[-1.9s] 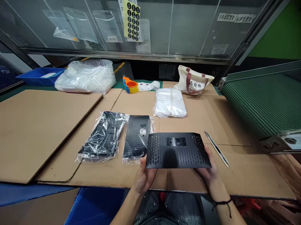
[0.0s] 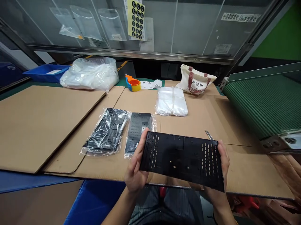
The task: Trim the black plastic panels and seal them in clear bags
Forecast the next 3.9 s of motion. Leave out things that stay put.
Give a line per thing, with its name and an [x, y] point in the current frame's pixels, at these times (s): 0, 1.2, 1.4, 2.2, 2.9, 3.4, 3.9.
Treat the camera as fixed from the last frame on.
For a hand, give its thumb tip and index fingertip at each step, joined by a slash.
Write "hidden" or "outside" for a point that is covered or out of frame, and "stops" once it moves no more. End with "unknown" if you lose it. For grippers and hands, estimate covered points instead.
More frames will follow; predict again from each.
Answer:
black perforated plastic panel: [181, 159] [173, 161] [170, 157] [195, 112] [201, 115] [199, 117] [198, 119]
left hand: [135, 153]/[146, 132] [131, 130]/[151, 125] [127, 130]/[149, 125] [145, 115]/[156, 110] [165, 108]/[172, 106] [164, 106]/[169, 106] [161, 110]/[163, 112]
right hand: [199, 165]/[221, 147] [198, 166]/[209, 153] [197, 165]/[206, 150] [197, 130]/[196, 126] [200, 129]/[197, 126] [199, 129]/[196, 127] [198, 130]/[195, 128]

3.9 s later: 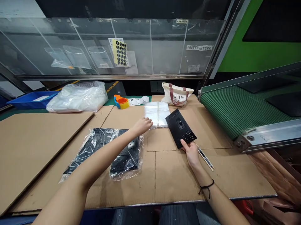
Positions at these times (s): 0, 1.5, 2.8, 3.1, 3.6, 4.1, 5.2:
black perforated plastic panel: [181, 129] [172, 131] [167, 152] [171, 150] [170, 152] [169, 155] [158, 163]
clear plastic bag: hidden [155, 115] [151, 121] [153, 120] [153, 123] [151, 129] [141, 139]
left hand: [148, 124]/[150, 127] [156, 116]/[155, 114] [156, 132]/[158, 127] [151, 130]/[156, 124] [147, 134]/[150, 127] [156, 140]/[159, 134] [154, 146]/[156, 145]
right hand: [181, 139]/[180, 138] [175, 145]/[175, 147] [173, 163]/[174, 159] [175, 165]/[176, 158] unknown

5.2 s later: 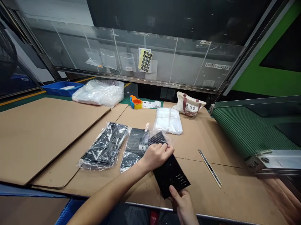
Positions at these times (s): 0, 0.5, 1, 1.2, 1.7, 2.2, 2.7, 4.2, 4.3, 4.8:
black perforated plastic panel: [168, 166] [180, 153] [178, 149] [181, 144] [169, 144] [149, 145] [107, 144] [102, 145] stops
clear plastic bag: [156, 139] [176, 136] [178, 147] [184, 149] [169, 144] [149, 145] [107, 146] [102, 146] stops
left hand: [168, 148]/[170, 148] [172, 155]/[174, 158] [180, 183]/[182, 182] [173, 180]/[173, 184] [164, 174]/[167, 171] [132, 141]/[140, 138] [97, 132]/[98, 134] [126, 134]/[116, 127] [138, 137]/[131, 129] [181, 168]/[184, 164]
right hand: [173, 183]/[171, 180] [178, 175]/[174, 172] [178, 166]/[174, 169] [181, 166]/[180, 154] [177, 168]/[172, 158] [161, 182]/[160, 172] [164, 182]/[161, 178] [164, 183]/[159, 180] [164, 183]/[159, 180] [197, 170]/[190, 160]

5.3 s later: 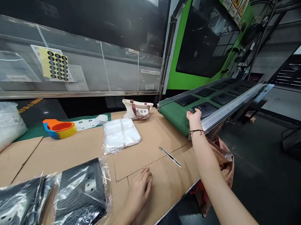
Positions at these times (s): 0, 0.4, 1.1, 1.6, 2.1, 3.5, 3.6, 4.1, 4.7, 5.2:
black perforated plastic panel: [203, 110] [206, 109] [146, 160] [152, 163] [145, 171] [145, 153] [145, 152] [146, 152] [144, 152] [142, 152]
left hand: [149, 179]/[152, 177] [149, 180]/[152, 179] [143, 177]/[145, 168] [138, 176]/[139, 169] [122, 163]/[125, 163] [136, 171]/[121, 158] [135, 171]/[121, 160] [136, 170]/[121, 158] [130, 168]/[121, 158] [127, 167]/[118, 158]
right hand: [196, 105]/[193, 106] [204, 101]/[202, 102] [148, 179]/[149, 170] [155, 179]/[154, 171] [164, 144]/[161, 148] [164, 141]/[159, 143] [164, 141]/[159, 142] [166, 141]/[161, 142] [167, 143]/[158, 146] [161, 145]/[156, 147]

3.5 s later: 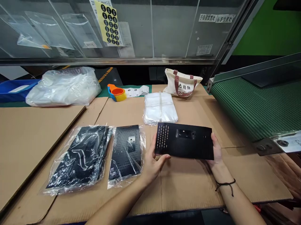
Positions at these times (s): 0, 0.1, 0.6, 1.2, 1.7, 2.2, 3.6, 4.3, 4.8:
black perforated plastic panel: [184, 141] [183, 140] [185, 141] [183, 141] [180, 140] [174, 143] [181, 136] stops
left hand: [168, 153]/[156, 133] [167, 152]/[155, 134] [168, 152]/[155, 133] [163, 147]/[155, 132] [160, 145]/[152, 132] unknown
right hand: [211, 133]/[200, 131] [211, 133]/[201, 131] [214, 134]/[204, 132] [215, 138]/[199, 135] [205, 137]/[196, 136] [190, 144]/[192, 142] [194, 139]/[202, 125] stops

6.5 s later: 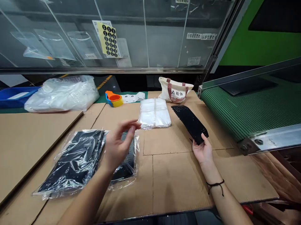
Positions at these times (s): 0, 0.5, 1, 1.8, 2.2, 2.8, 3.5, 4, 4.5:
black perforated plastic panel: [190, 124] [189, 123] [188, 125] [185, 125] [180, 127] [169, 132] [179, 125] [165, 147] [172, 151]
left hand: [135, 128]/[138, 120] [143, 122]/[146, 125] [144, 117]/[147, 120] [150, 117]/[149, 119] [152, 115]/[149, 115] [152, 114]/[150, 113] [137, 115]/[136, 114] [145, 124]/[145, 125] [151, 132]/[153, 130]
right hand: [201, 133]/[200, 132] [199, 132]/[199, 129] [197, 133]/[197, 130] [193, 134]/[192, 131] [186, 138]/[183, 134] [174, 145]/[174, 150] [182, 140]/[182, 136] [183, 153]/[180, 148] [179, 167]/[180, 161]

